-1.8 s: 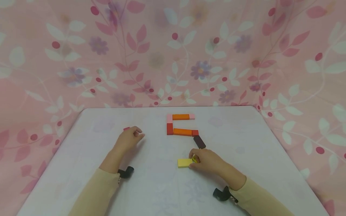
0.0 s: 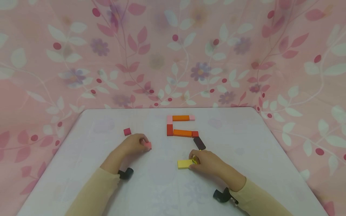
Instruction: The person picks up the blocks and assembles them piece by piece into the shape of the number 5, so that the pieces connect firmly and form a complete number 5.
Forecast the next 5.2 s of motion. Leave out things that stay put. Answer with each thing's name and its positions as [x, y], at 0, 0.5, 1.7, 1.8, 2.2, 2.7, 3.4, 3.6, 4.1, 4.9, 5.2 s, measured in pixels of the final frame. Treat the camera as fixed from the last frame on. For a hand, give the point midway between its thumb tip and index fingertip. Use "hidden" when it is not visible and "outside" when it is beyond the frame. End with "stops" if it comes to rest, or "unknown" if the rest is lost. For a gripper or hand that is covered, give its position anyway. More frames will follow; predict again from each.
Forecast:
light pink square block: [148, 146] [157, 153] [169, 161] [170, 162] [172, 162] stops
left hand: [146, 147] [156, 154] [169, 163] [170, 164] [172, 164] [174, 165] [174, 165] [174, 165] [174, 165] [173, 164] [163, 154]

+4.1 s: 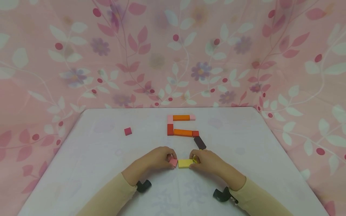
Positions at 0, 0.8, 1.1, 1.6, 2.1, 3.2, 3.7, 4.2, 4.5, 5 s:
crimson square block: [128, 131] [128, 131] [128, 131] [128, 131] [127, 130] [131, 133] [135, 136] [140, 140] [145, 142] [153, 146]
left hand: [175, 165] [173, 163] [163, 153] [144, 140] [130, 131] [128, 133] [133, 137] [138, 141] [143, 144] [152, 149]

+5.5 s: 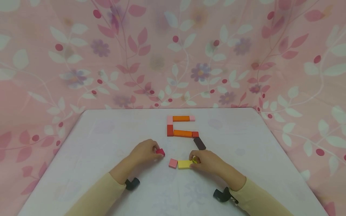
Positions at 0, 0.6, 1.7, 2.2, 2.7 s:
crimson square block: [161, 152] [164, 156] [164, 157] stops
left hand: [159, 155] [163, 159] [165, 160] stops

